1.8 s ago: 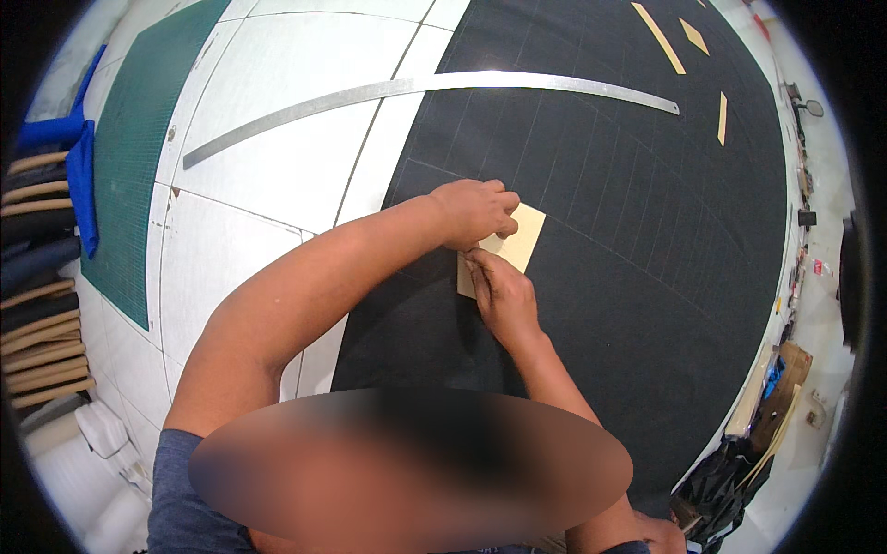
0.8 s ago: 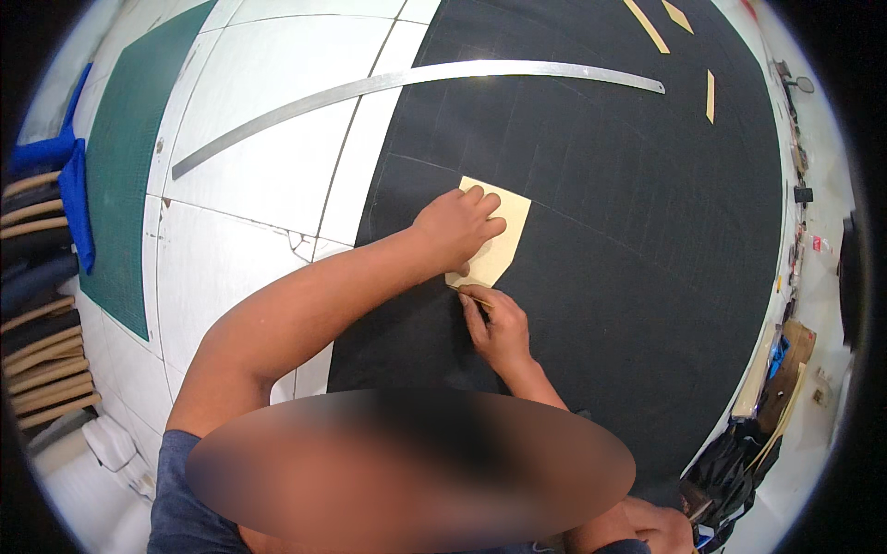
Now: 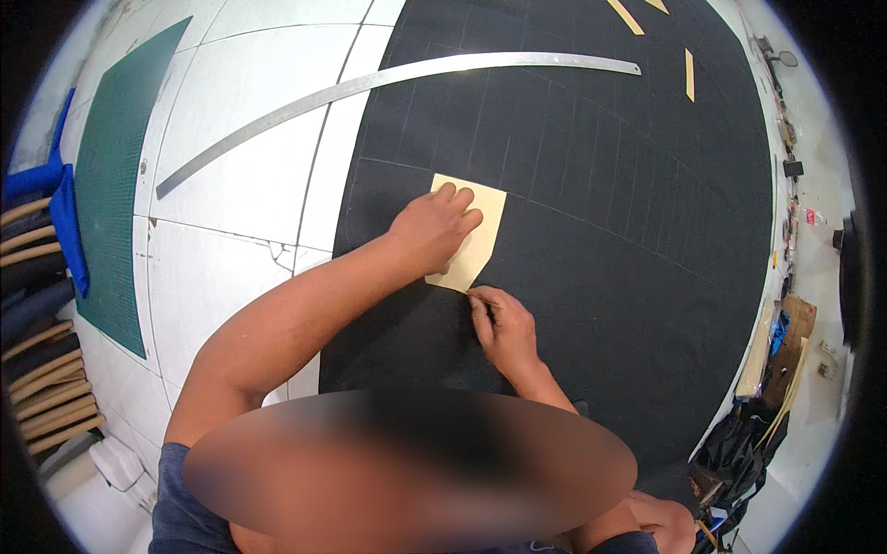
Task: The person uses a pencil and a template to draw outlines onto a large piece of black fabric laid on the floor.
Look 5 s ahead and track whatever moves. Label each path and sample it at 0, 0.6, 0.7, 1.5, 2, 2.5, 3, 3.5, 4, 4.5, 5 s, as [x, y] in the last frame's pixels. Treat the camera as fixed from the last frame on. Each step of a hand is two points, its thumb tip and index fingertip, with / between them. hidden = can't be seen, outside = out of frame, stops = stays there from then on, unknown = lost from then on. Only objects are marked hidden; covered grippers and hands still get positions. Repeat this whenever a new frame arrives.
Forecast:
yellow cardboard template: [462, 233] [460, 233] [459, 232] [459, 232] [460, 232] [460, 233] [454, 233] [498, 266] [528, 246] [528, 244] [522, 251]
thin yellow pencil: [484, 301] [486, 294] [489, 280] [488, 286] [510, 255] [519, 195] [506, 236] [518, 252] [584, 195] [570, 217] [549, 274]
left hand: [439, 262]/[466, 220] [463, 271]/[466, 217] [463, 270]/[466, 216] [462, 271]/[466, 216] [464, 271]/[489, 207] [464, 271]/[489, 207] [462, 272]/[487, 207] [454, 279]/[467, 255] [289, 210]/[291, 184] [391, 250]/[392, 219] [483, 240]/[491, 208]
right hand: [472, 303]/[473, 292] [480, 297]/[483, 286] [484, 286]/[488, 275] [484, 286]/[487, 276] [505, 257]/[508, 250] [512, 199]/[515, 193] [500, 240]/[503, 228] [500, 270]/[507, 255] [562, 205]/[570, 191] [553, 219]/[566, 205] [528, 283]/[539, 269]

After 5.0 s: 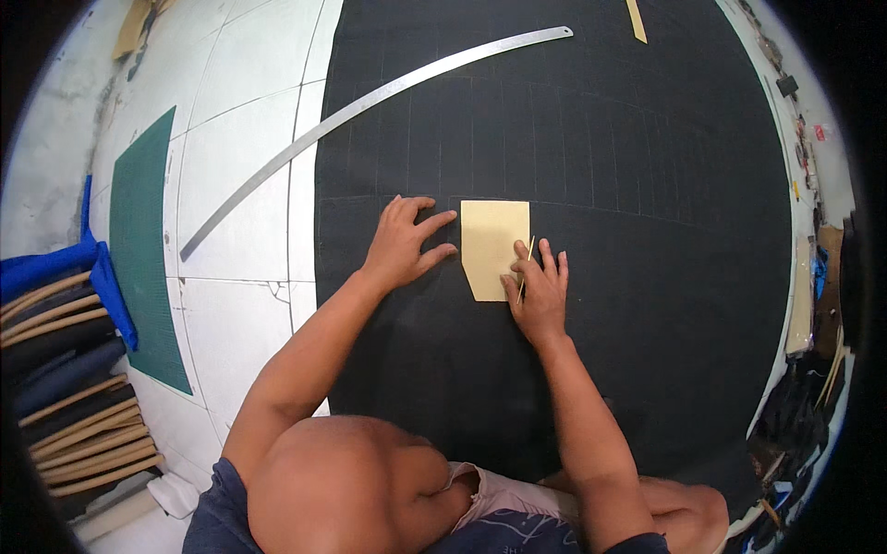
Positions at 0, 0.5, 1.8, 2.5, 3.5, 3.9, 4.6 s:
thin yellow pencil: [527, 266] [520, 272] [525, 277] [524, 276] [522, 274] [524, 273] [490, 284]
left hand: [448, 247]/[449, 215] [456, 249]/[457, 213] [447, 243]/[448, 213] [450, 244]/[450, 213] [461, 254]/[469, 225] [496, 313]/[507, 271] [514, 348]/[509, 304]
right hand: [507, 279]/[516, 263] [502, 280]/[511, 272] [509, 283]/[512, 279] [509, 282]/[513, 277] [506, 283]/[510, 276] [508, 283]/[513, 266] [480, 283]/[472, 276]

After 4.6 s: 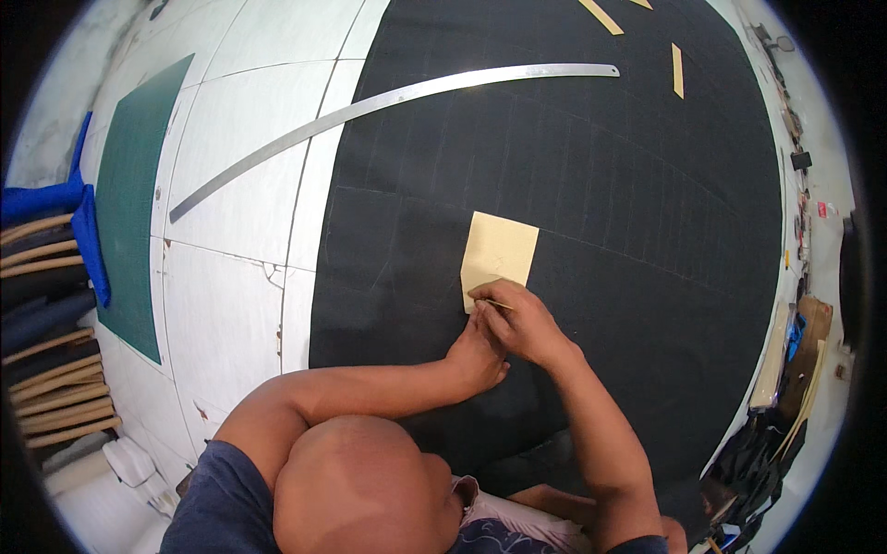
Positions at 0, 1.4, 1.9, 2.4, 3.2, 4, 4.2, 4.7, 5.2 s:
thin yellow pencil: [496, 303] [481, 286] [504, 339] [488, 323] [515, 326] [532, 301] [536, 292] [539, 290] [548, 275]
left hand: [501, 366]/[504, 323] [503, 362]/[506, 319] [484, 307]/[496, 298] [477, 305]/[504, 298] [484, 308]/[504, 299] [493, 303]/[514, 284] stops
right hand: [487, 301]/[480, 292] [480, 286]/[477, 276] [503, 343]/[501, 332] [479, 325]/[479, 316] [504, 328]/[504, 320] [522, 305]/[525, 295] [528, 295]/[531, 288] [531, 291]/[535, 286] [545, 278]/[546, 270]

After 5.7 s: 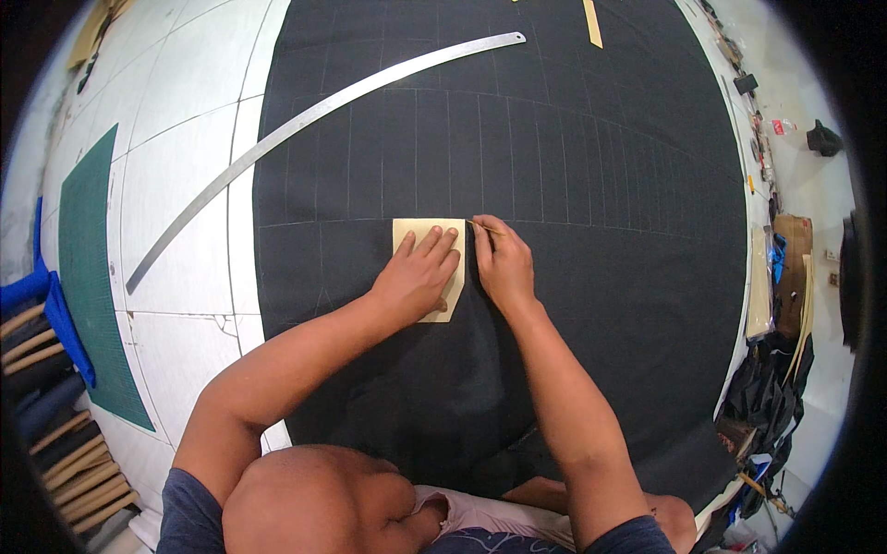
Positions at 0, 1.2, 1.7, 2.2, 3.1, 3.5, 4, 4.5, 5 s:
yellow cardboard template: [428, 269] [426, 266] [505, 272] [498, 270] stops
thin yellow pencil: [484, 227] [501, 296] [521, 308] [511, 306] [517, 301] stops
left hand: [439, 305]/[455, 253] [435, 299]/[436, 254] [402, 219]/[407, 205] [468, 267]/[469, 237] [464, 269]/[463, 236] stops
right hand: [478, 228]/[478, 220] [481, 299]/[482, 285] [508, 308]/[510, 289] [500, 308]/[501, 286] stops

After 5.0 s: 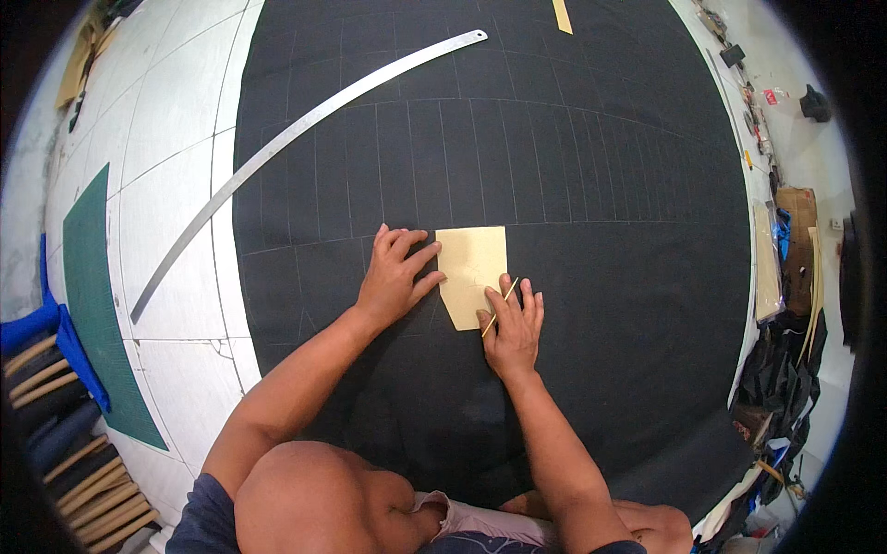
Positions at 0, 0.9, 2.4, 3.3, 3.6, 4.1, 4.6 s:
thin yellow pencil: [500, 306] [500, 305] [468, 315] [475, 335] [481, 340] [510, 330] [513, 327]
left hand: [439, 277]/[437, 245] [440, 277]/[436, 245] [451, 285]/[486, 267] [462, 278]/[477, 271] [460, 304]/[482, 273] stops
right hand: [482, 313]/[489, 290] [482, 312]/[490, 287] [455, 312]/[454, 302] [465, 335]/[465, 326] [470, 342]/[471, 333] [494, 331]/[496, 325] [504, 329]/[505, 323]

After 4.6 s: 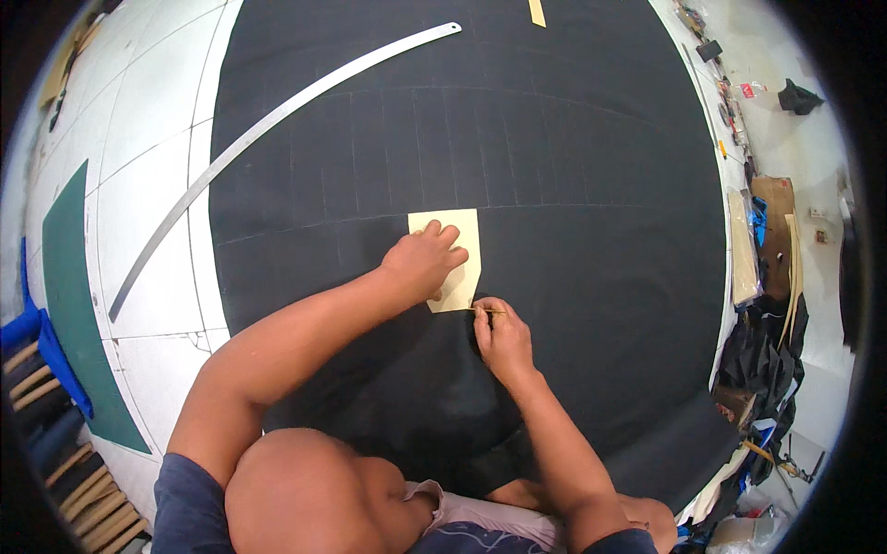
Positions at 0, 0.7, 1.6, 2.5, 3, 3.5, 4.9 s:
yellow cardboard template: [445, 259] [443, 258] [445, 259] [442, 259] [442, 259] [445, 259] [529, 239]
thin yellow pencil: [488, 310] [489, 297] [494, 294] [501, 271] [494, 235] [494, 219] [595, 214]
left hand: [432, 294]/[453, 257] [431, 296]/[456, 255] [431, 298]/[473, 259] [429, 297]/[473, 260] [431, 296]/[475, 259] [433, 296]/[475, 259] [346, 131]/[348, 100]
right hand: [479, 312]/[480, 306] [484, 298]/[487, 291] [484, 296]/[486, 291] [493, 272]/[494, 267] [486, 237]/[487, 231] [486, 223]/[485, 214] [578, 226]/[586, 220]

